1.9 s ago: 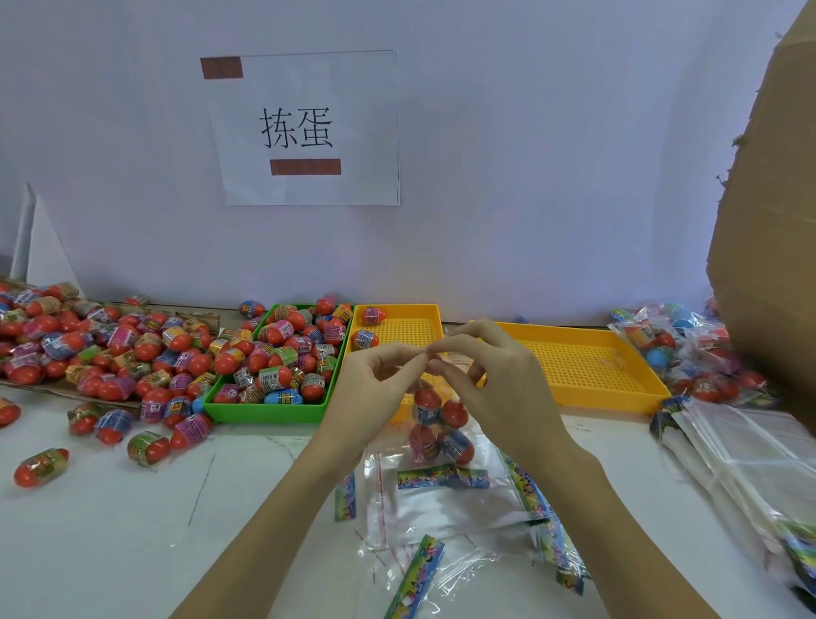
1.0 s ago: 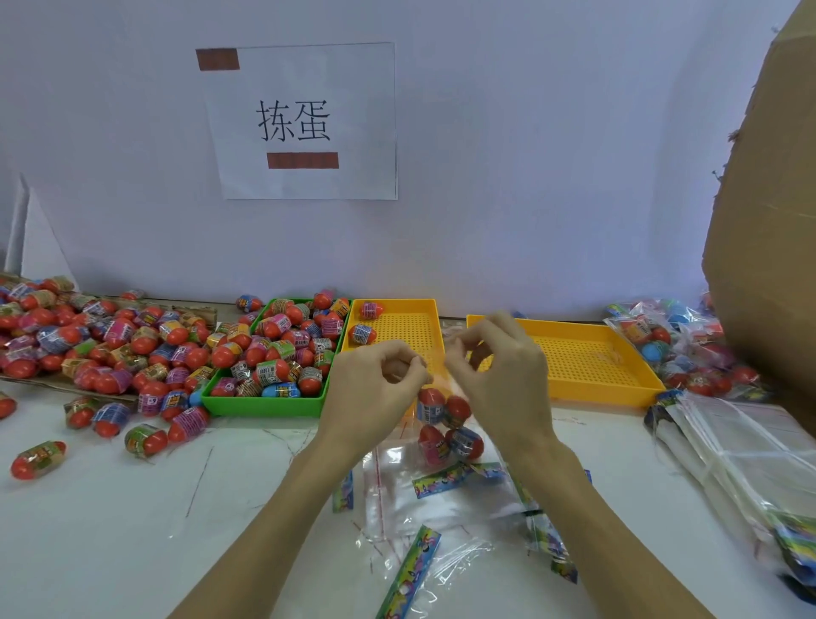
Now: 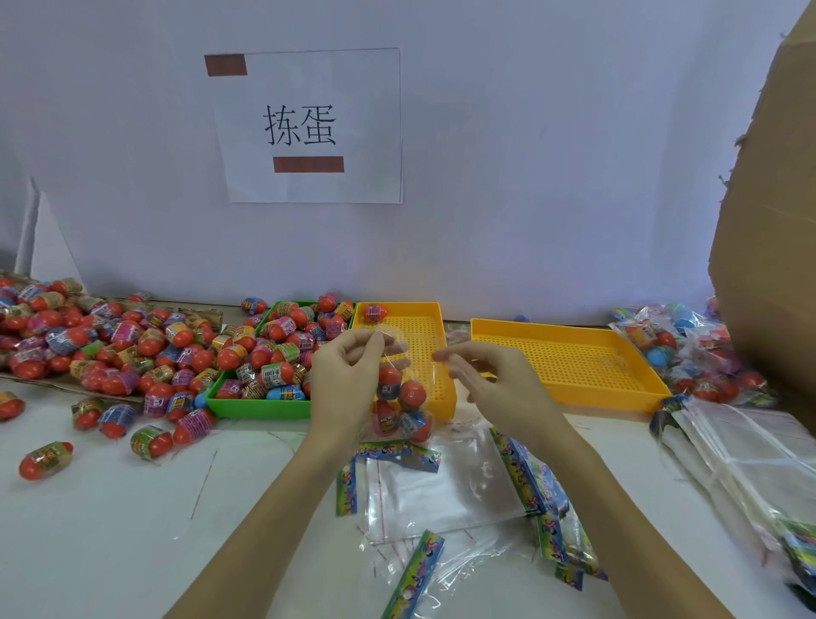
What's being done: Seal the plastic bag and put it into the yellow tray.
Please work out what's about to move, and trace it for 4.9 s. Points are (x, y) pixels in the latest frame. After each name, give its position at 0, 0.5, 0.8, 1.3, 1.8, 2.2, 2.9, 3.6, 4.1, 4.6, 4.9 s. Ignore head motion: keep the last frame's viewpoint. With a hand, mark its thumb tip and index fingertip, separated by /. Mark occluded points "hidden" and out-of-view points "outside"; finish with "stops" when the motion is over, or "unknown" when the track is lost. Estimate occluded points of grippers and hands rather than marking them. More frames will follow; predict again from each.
clear plastic bag of toy eggs: (400, 405) (440, 401) (441, 397) (433, 393) (438, 397) (434, 390) (438, 392) (400, 377) (395, 367) (405, 376) (409, 379)
left hand: (378, 335)/(392, 339) (383, 343)/(415, 342) (408, 356)/(408, 346) (397, 351)/(402, 340) (394, 359)/(405, 346) (397, 345)/(397, 328) (392, 347)/(399, 335) (370, 333)/(371, 323) (360, 325)/(363, 314) (372, 332)/(375, 321) (375, 334)/(380, 324)
right hand: (449, 353)/(432, 356) (463, 352)/(456, 357) (465, 349)/(459, 357) (473, 347)/(461, 344) (481, 347)/(468, 344) (476, 346)/(463, 340) (481, 344)/(468, 339) (484, 371)/(476, 360) (476, 396)/(474, 397) (518, 376)/(490, 399) (477, 353)/(465, 348)

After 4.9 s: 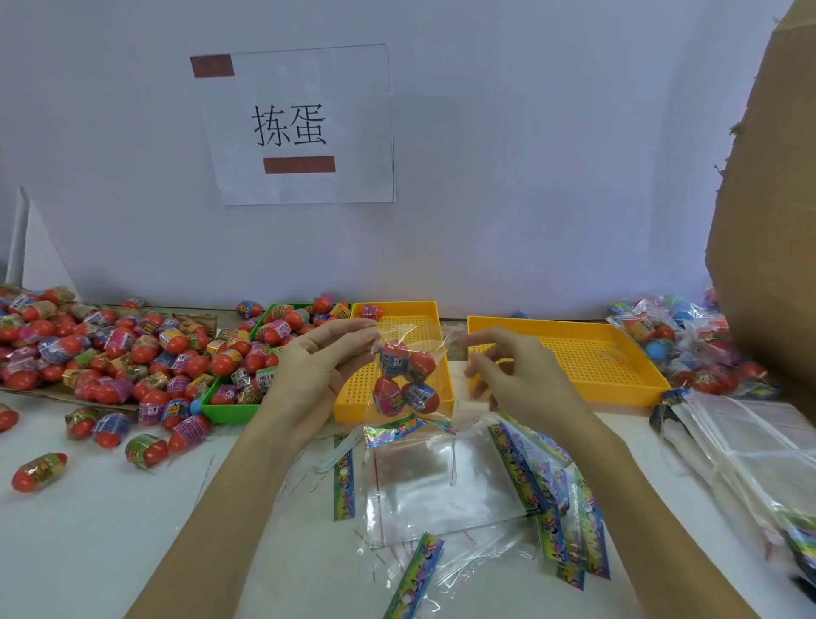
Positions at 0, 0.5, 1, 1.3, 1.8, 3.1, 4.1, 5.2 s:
clear plastic bag of toy eggs: (405, 380) (420, 388) (434, 388) (433, 391) (435, 389) (446, 373) (430, 370) (416, 370)
left hand: (369, 336)/(375, 325) (379, 344)/(384, 332) (385, 349)/(391, 335) (384, 356)/(393, 342) (383, 341)/(391, 348) (402, 347)/(402, 348) (397, 344)/(401, 343) (383, 328)/(390, 338)
right hand: (474, 352)/(462, 347) (462, 345)/(453, 349) (475, 342)/(462, 334) (479, 350)/(464, 348) (489, 345)/(463, 349) (478, 334)/(476, 327) (473, 321)/(457, 326) (453, 341)/(443, 347)

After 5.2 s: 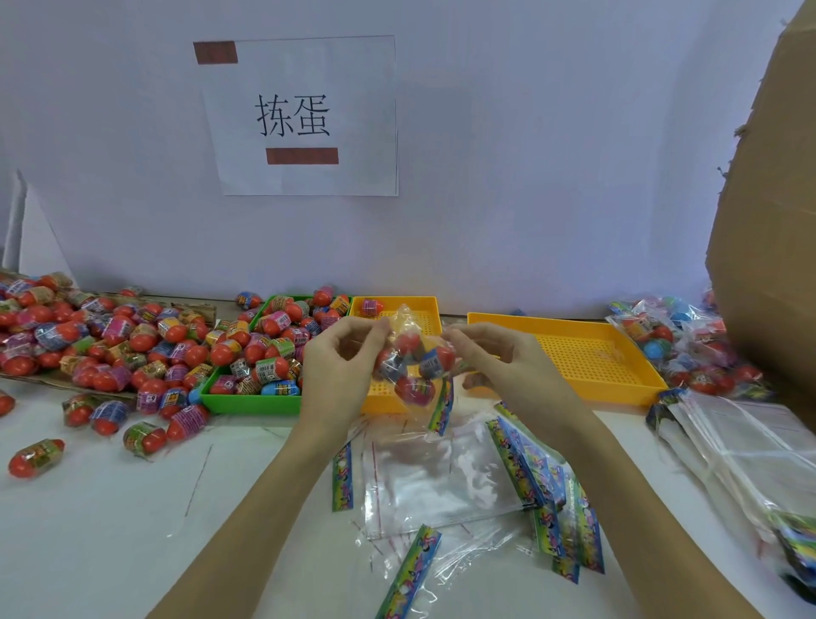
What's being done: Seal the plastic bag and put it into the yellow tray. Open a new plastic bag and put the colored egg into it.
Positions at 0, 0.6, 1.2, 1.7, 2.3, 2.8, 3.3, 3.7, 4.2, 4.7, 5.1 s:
clear plastic bag of toy eggs: (416, 364) (430, 370) (427, 338) (439, 328) (436, 339) (437, 317) (425, 316) (395, 305) (468, 325) (457, 335) (605, 298)
left hand: (383, 320)/(391, 331) (393, 322)/(403, 336) (375, 303)/(400, 314) (413, 370)/(402, 324) (403, 332)/(406, 332) (396, 331)/(395, 333) (390, 335)/(397, 331) (386, 314)/(383, 312) (442, 351)/(439, 334) (416, 347)/(417, 349) (423, 355)/(424, 357)
right hand: (453, 335)/(443, 341) (464, 332)/(459, 339) (467, 335)/(462, 339) (481, 322)/(477, 323) (478, 328)/(467, 334) (438, 352)/(426, 356) (447, 348)/(434, 353) (451, 339)/(448, 332) (462, 329)/(452, 320) (464, 327)/(454, 327) (607, 299)/(605, 308)

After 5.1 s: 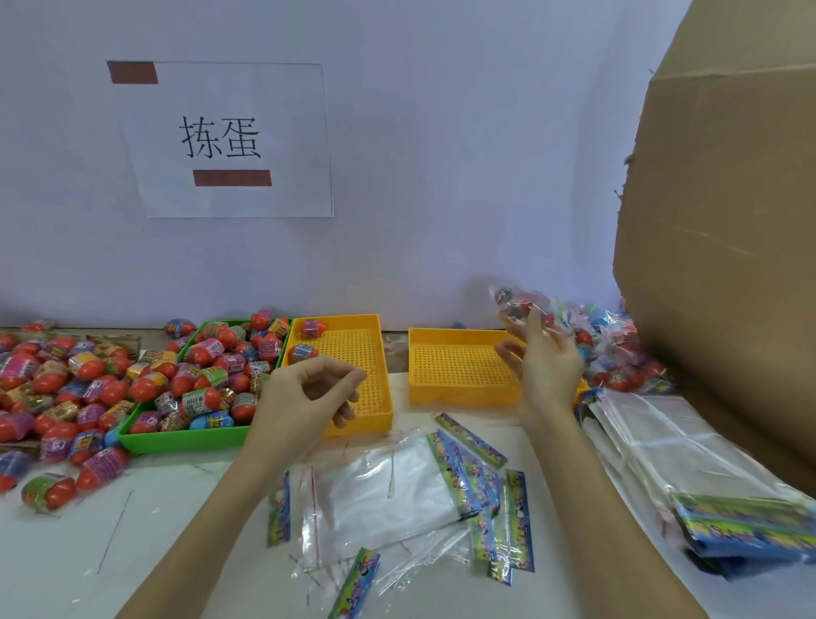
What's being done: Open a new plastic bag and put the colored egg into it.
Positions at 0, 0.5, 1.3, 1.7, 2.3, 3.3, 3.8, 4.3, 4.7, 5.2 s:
empty clear plastic bag with colorful header: (389, 495) (394, 493) (388, 350) (381, 363) (362, 358) (336, 401) (344, 395) (359, 432) (362, 447) (356, 438)
left hand: (360, 375)/(362, 377) (423, 504)/(432, 465) (322, 326)/(373, 364) (347, 362)/(355, 373) (349, 348)/(332, 329) (362, 369)/(384, 372) (379, 380)/(401, 392) (322, 331)/(378, 359) (386, 397)/(389, 366) (361, 368)/(383, 369)
right hand: (531, 310)/(532, 319) (453, 350)/(437, 347) (441, 331)/(440, 339) (407, 345)/(431, 305) (394, 347)/(386, 352) (377, 349)/(365, 352) (376, 340)/(367, 332) (374, 365)/(393, 368) (381, 364)/(365, 378) (382, 379)/(366, 379)

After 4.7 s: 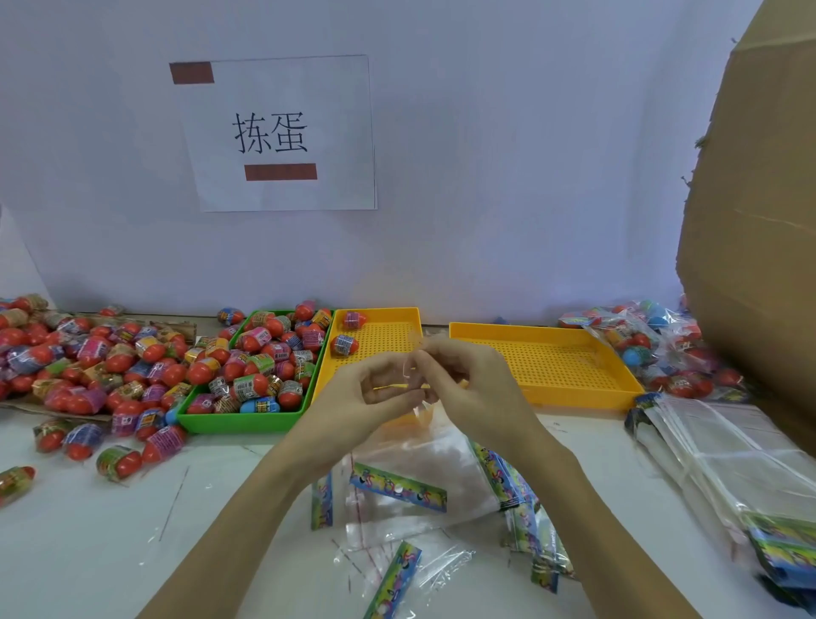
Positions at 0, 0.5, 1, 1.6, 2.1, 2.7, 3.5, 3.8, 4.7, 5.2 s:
empty clear plastic bag with colorful header: (403, 440) (396, 431) (405, 446) (422, 457) (433, 468) (403, 470) (413, 478) (408, 474) (395, 429) (377, 425)
left hand: (428, 392)/(431, 360) (402, 361)/(425, 363) (406, 370)/(430, 379) (404, 373)/(426, 390) (404, 385)/(434, 398) (391, 368)/(427, 398) (405, 382)/(415, 419) (401, 388)/(418, 424) (367, 346)/(378, 363) (365, 349)/(371, 362)
right hand: (423, 358)/(407, 372) (423, 373)/(408, 373) (415, 365)/(409, 350) (414, 365)/(407, 356) (414, 372)/(412, 372) (410, 371)/(408, 361) (410, 376)/(404, 376) (419, 373)/(421, 381) (435, 377)/(435, 387) (445, 355)/(447, 363)

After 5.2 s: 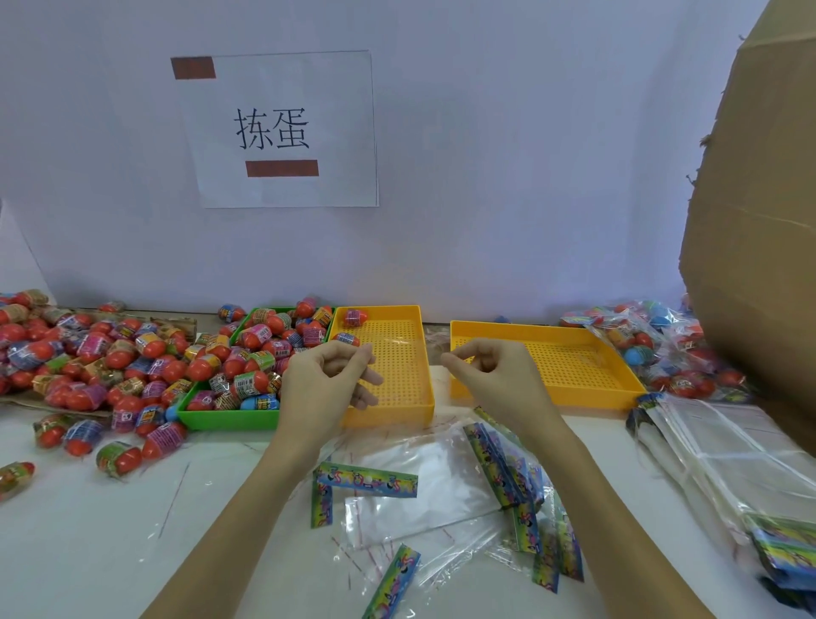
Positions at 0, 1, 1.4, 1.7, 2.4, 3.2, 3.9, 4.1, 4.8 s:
empty clear plastic bag with colorful header: (377, 424) (350, 378) (382, 399) (400, 417) (396, 443) (366, 452) (388, 444) stops
red toy egg with blue wrapper: (345, 341) (345, 341) (345, 341) (345, 341) (345, 341) (369, 332) (423, 357) (425, 360) (431, 355)
left hand: (366, 347)/(372, 360) (331, 338)/(348, 343) (400, 365)/(414, 375) (421, 380)/(434, 391) (420, 417)/(431, 428) (396, 422)/(414, 419) (417, 391)/(424, 380) (418, 395)/(421, 378) (416, 390)/(418, 363)
right hand: (446, 354)/(448, 361) (454, 373)/(440, 371) (453, 346)/(430, 345) (454, 342)/(426, 346) (448, 352)/(424, 350) (359, 337)/(365, 311) (424, 365)/(420, 342) (426, 369)/(422, 346) (431, 366)/(433, 338)

